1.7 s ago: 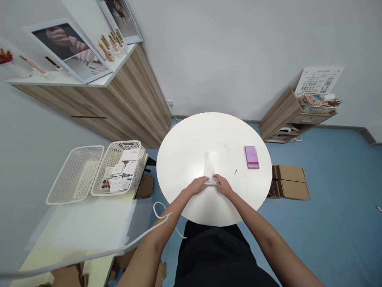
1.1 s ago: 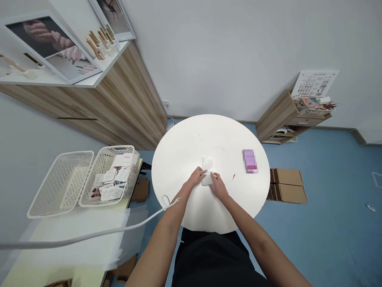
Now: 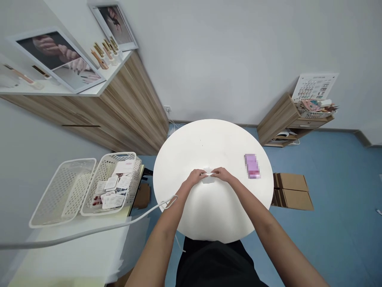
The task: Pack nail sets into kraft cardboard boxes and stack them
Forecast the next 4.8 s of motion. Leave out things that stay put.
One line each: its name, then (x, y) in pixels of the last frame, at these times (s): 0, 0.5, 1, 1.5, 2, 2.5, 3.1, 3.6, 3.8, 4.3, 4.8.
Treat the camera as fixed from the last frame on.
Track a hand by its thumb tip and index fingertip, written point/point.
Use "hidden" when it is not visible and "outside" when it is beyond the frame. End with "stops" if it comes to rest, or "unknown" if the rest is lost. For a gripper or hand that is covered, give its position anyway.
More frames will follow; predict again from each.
nail set wrapped in white foam: (208, 175) (208, 177) (209, 175) (216, 175) stops
kraft cardboard mailer box: hidden hidden hidden outside outside outside outside outside outside outside (185, 214)
left hand: (207, 175)/(207, 175) (209, 189)/(211, 178) (212, 188)/(213, 179) (158, 266)/(160, 259) outside outside outside outside outside outside (177, 245)/(188, 233)
right hand: (211, 175)/(210, 176) (212, 172)/(211, 171) (217, 177)/(214, 170) (181, 200)/(177, 193) outside outside outside outside outside outside (200, 225)/(190, 217)

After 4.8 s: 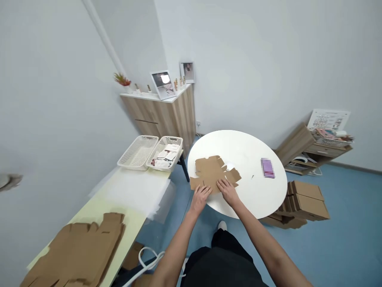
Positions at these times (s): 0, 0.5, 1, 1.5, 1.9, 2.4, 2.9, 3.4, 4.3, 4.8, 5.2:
kraft cardboard mailer box: (213, 176) (216, 174) (221, 170) (220, 170) (217, 168) stops
left hand: (205, 196)/(214, 190) (209, 192)/(214, 186) (214, 185)/(217, 183) (214, 184)/(216, 185) (216, 184)/(217, 186) (214, 185)/(217, 187) (213, 181)/(220, 173) (214, 184)/(218, 167) (216, 184)/(217, 168) (212, 184)/(217, 169) (212, 185)/(217, 169)
right hand: (222, 189)/(215, 183) (227, 192)/(221, 187) (228, 186)/(225, 184) (224, 185)/(223, 188) (227, 175)/(227, 175) (228, 171)/(230, 168) (229, 172)/(231, 171) (228, 174)/(228, 173) (227, 181)/(228, 184) (234, 175)/(234, 178) (235, 175)/(231, 179)

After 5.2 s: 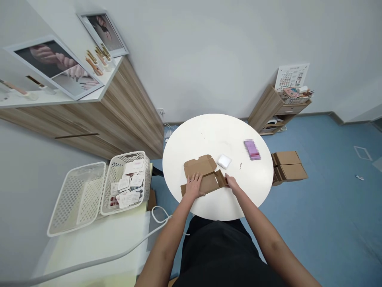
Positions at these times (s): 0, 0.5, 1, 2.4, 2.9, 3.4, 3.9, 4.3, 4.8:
left hand: (204, 195)/(203, 174) (205, 197)/(203, 175) (206, 201)/(204, 177) (192, 192)/(190, 194) (195, 192)/(196, 189) (190, 186)/(190, 182) (195, 183)/(195, 185) (184, 185)/(182, 184) (196, 185)/(196, 188)
right hand: (225, 174)/(221, 180) (213, 181)/(217, 183) (214, 182)/(219, 183) (210, 197)/(205, 175) stops

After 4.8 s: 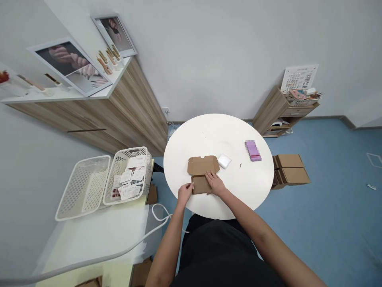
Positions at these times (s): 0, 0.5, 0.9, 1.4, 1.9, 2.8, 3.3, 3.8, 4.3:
nail set wrapped in white foam: (224, 161) (224, 161) (224, 161) (224, 161) (224, 161) (221, 159) (220, 162) (219, 168) (216, 179)
kraft cardboard mailer box: (203, 175) (203, 175) (203, 175) (203, 174) (203, 174) (198, 168) (199, 165) (211, 167) (214, 168)
left hand: (193, 182)/(194, 186) (198, 182)/(194, 187) (198, 183)/(195, 186) (194, 182)/(192, 185) (193, 183)/(193, 183) (199, 184)/(194, 169) (199, 182)/(195, 167) (210, 185)/(207, 166) (216, 186)/(211, 167)
right hand: (207, 195)/(204, 174) (207, 195)/(204, 174) (207, 194)/(204, 174) (207, 195)/(204, 174) (207, 195)/(204, 174) (221, 160)/(223, 155) (219, 164)/(223, 160) (220, 168)/(222, 166) (218, 179)/(220, 172)

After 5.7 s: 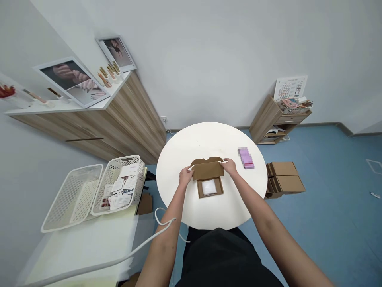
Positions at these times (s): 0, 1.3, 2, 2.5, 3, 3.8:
kraft cardboard mailer box: (208, 177) (211, 192) (211, 190) (209, 186) stops
left hand: (194, 170)/(190, 165) (201, 208)/(201, 193) (205, 205)/(201, 191) (196, 186)/(197, 183) (199, 184)/(198, 183) (198, 188)/(197, 182)

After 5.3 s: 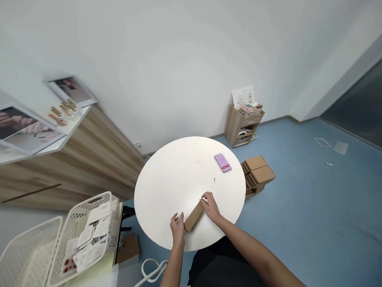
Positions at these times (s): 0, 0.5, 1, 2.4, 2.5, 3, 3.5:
kraft cardboard mailer box: (194, 215) (211, 218) (265, 168) hidden hidden hidden hidden
left hand: (181, 213)/(179, 213) (207, 211)/(206, 212) (259, 178)/(256, 173) outside outside outside outside
right hand: (202, 201)/(200, 197) (210, 197)/(210, 199) (272, 164)/(271, 162) (193, 208)/(190, 204) (178, 225)/(175, 220) (96, 247)/(96, 241) (64, 238)/(65, 234)

